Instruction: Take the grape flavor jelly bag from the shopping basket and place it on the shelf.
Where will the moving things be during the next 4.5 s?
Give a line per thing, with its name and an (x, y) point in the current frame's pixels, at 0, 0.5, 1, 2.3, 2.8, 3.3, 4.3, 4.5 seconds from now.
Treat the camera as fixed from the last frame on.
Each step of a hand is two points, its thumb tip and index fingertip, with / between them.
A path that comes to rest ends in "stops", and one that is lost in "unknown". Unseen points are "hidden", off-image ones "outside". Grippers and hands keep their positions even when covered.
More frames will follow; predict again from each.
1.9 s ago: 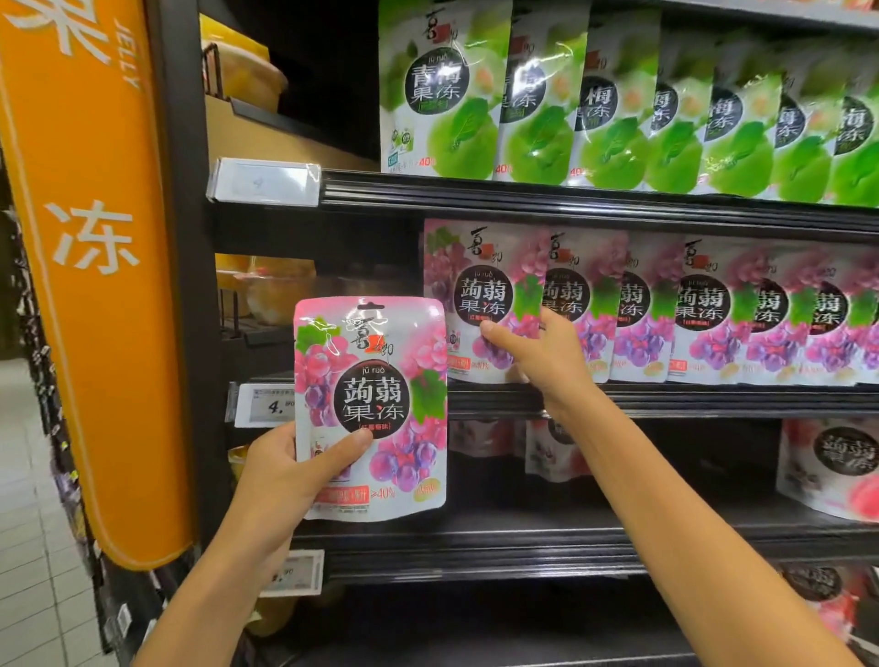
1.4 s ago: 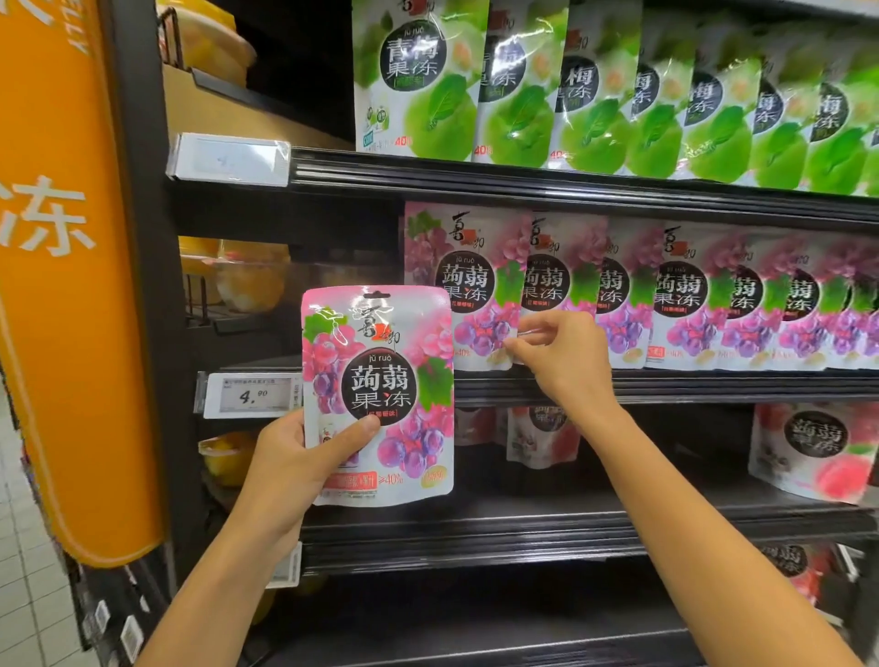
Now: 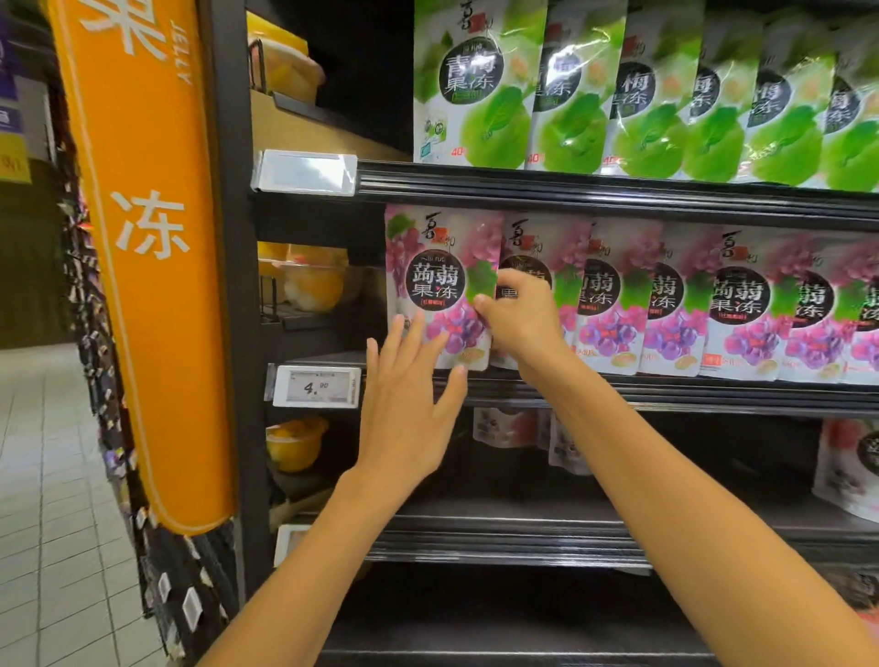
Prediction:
grape jelly bag: (442, 286) (452, 285) (447, 264) stops
left hand: (462, 360)/(448, 316) (477, 375)/(458, 324) (464, 385)/(465, 349) outside outside outside outside outside
right hand: (477, 297)/(470, 289) (508, 324)/(505, 310) (518, 345)/(511, 341) outside outside outside outside outside

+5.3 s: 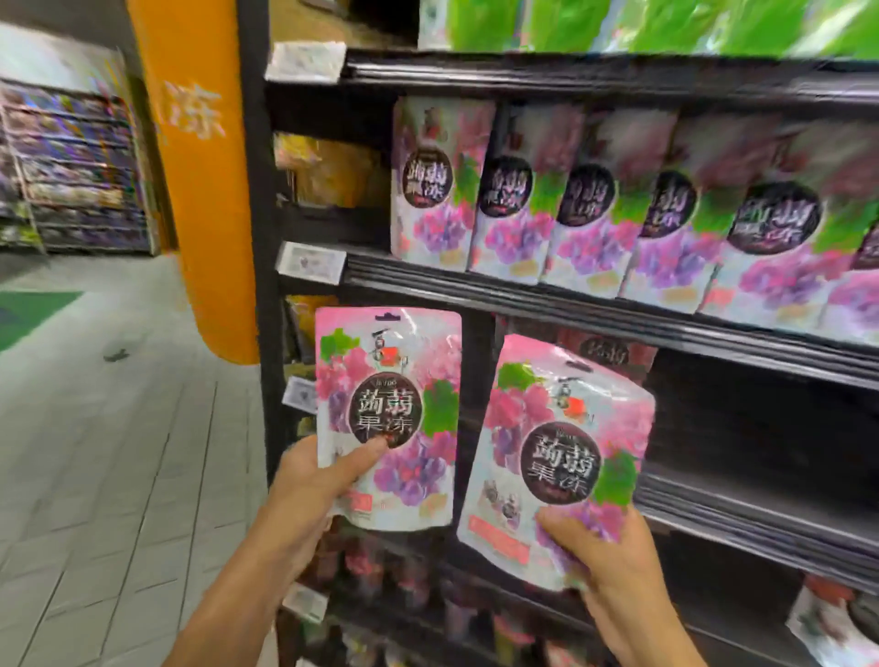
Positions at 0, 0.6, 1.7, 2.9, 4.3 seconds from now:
grape jelly bag: (519, 193) (519, 193) (519, 193) (516, 190) (562, 202)
grape jelly bag: (556, 462) (262, 162) (289, 131) (306, 110) (306, 110)
grape jelly bag: (389, 417) (301, 267) (319, 258) (352, 249) (425, 247)
left hand: (387, 453)/(384, 454) (272, 277)/(296, 271) (287, 265)/(311, 261) (325, 255)/(336, 250) (405, 253)/(406, 248)
right hand: (525, 527)/(543, 537) (398, 245)/(432, 213) (382, 212)/(418, 173) (481, 232)/(468, 261) (631, 242)/(648, 248)

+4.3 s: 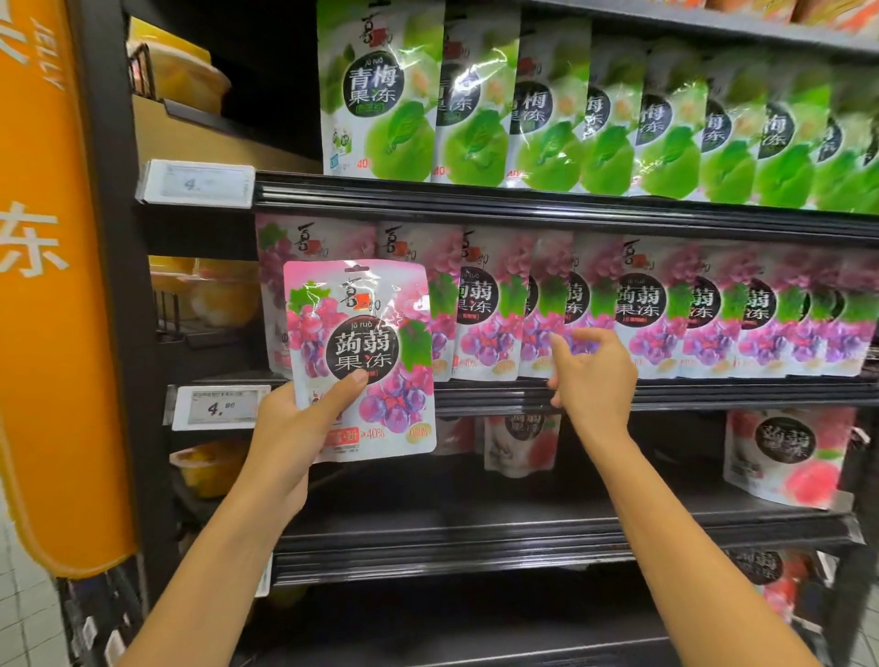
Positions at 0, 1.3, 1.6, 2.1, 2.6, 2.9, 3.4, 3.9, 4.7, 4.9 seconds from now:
grape jelly bag: (361, 358) (283, 315) (280, 295) (278, 299) (275, 297) (290, 300) stops
left hand: (361, 376)/(346, 365) (254, 321)/(238, 316) (250, 322)/(220, 283) (262, 351)/(241, 310) (267, 349)/(241, 308) (297, 347)/(262, 288) (310, 352)/(281, 300) (425, 381)/(429, 335) (531, 387)/(529, 356) (564, 380)/(559, 347)
right hand: (557, 329)/(568, 332) (286, 309)/(307, 307) (291, 278)/(310, 276) (299, 350)/(318, 314) (339, 325)/(358, 309) (379, 327)/(368, 346) (432, 327)/(446, 325) (485, 336)/(492, 338) (577, 336)/(578, 350) (588, 336)/(586, 351)

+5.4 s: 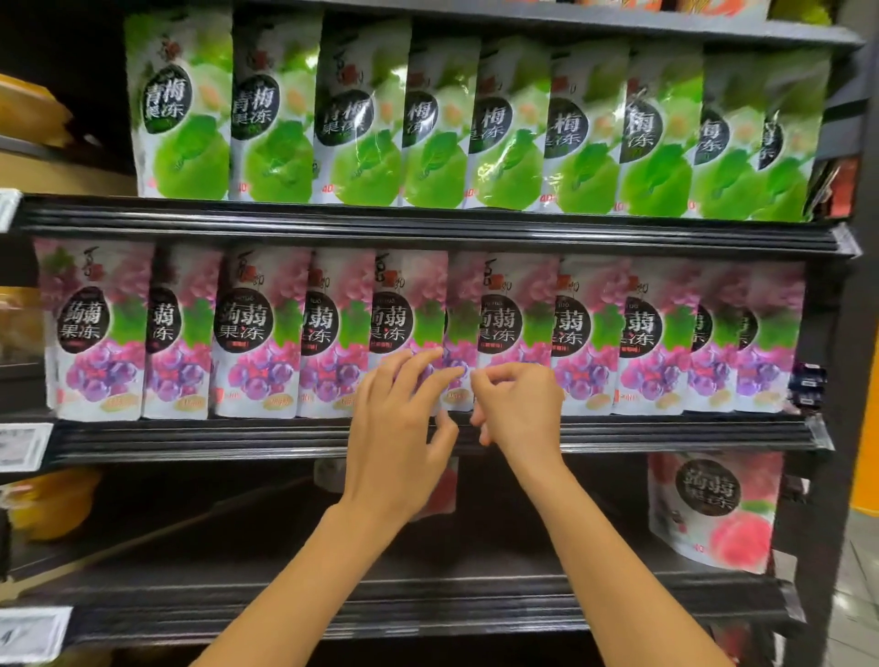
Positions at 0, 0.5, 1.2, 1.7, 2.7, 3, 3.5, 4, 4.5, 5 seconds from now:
left hand: (439, 415)/(454, 371) (441, 407)/(455, 365) (481, 401)/(486, 357) (542, 397)/(548, 350) (629, 396)/(629, 356) (660, 401)/(670, 359) (674, 404)/(674, 360) (676, 410)/(680, 370) (608, 534)/(626, 522) outside
right hand: (481, 373)/(470, 390) (487, 374)/(475, 392) (548, 357)/(541, 364) (610, 350)/(622, 348) (690, 365)/(685, 368) (728, 360)/(723, 358) (767, 372)/(757, 377) (775, 375)/(774, 370) (683, 507)/(678, 552) outside

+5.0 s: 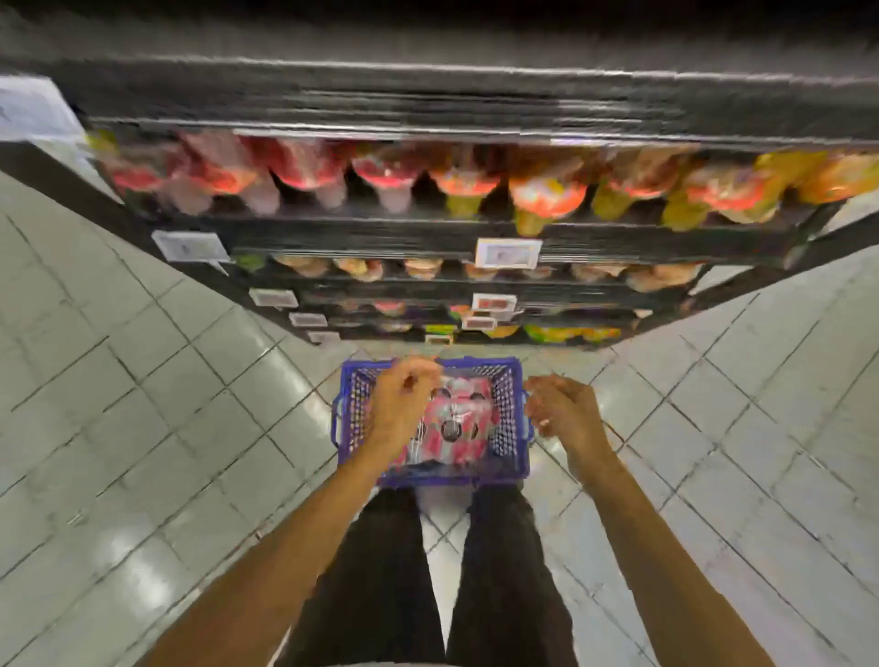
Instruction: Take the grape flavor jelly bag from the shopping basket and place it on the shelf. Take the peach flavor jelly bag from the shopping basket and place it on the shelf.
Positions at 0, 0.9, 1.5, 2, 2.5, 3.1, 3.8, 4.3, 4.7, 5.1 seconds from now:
peach jelly bag: (460, 429) (462, 426) (477, 421) (516, 370) (851, 225) hidden hidden hidden hidden hidden
peach jelly bag: hidden (387, 428) (403, 426) (414, 368) (587, 217) hidden hidden hidden hidden hidden
left hand: (429, 379)/(440, 377) (391, 436)/(372, 436) (409, 429)/(397, 438) (415, 397)/(413, 386) (559, 262)/(544, 230) outside outside unknown
right hand: (532, 387)/(525, 400) (451, 436)/(469, 436) (467, 425)/(472, 435) (500, 407)/(498, 387) (775, 300)/(760, 252) outside unknown

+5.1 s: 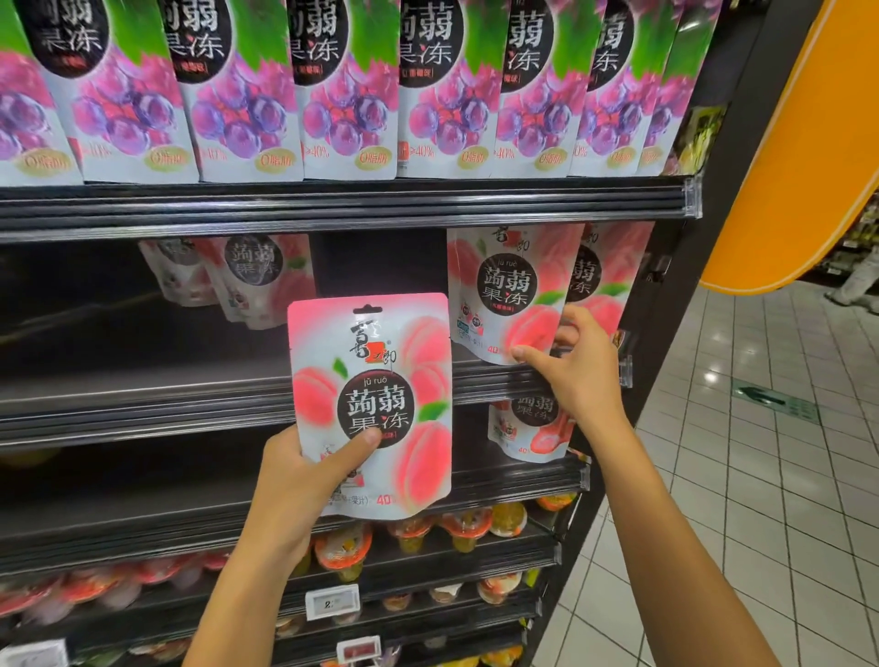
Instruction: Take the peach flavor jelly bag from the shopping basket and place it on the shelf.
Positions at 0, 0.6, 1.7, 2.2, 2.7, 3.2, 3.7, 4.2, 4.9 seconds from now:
peach jelly bag: (510, 289) (535, 287) (535, 287) (535, 287) (535, 287) hidden hidden hidden hidden
peach jelly bag: (372, 404) (415, 364) (438, 295) (445, 294) (445, 294) hidden hidden hidden hidden
left hand: (382, 438)/(367, 415) (416, 381)/(411, 372) (447, 383)/(435, 336) (456, 392)/(449, 345) (340, 520)/(355, 508) outside outside outside outside
right hand: (509, 348)/(539, 314) (434, 420)/(447, 381) (485, 353)/(488, 333) (495, 350)/(498, 337) (427, 476)/(428, 461) outside outside outside outside

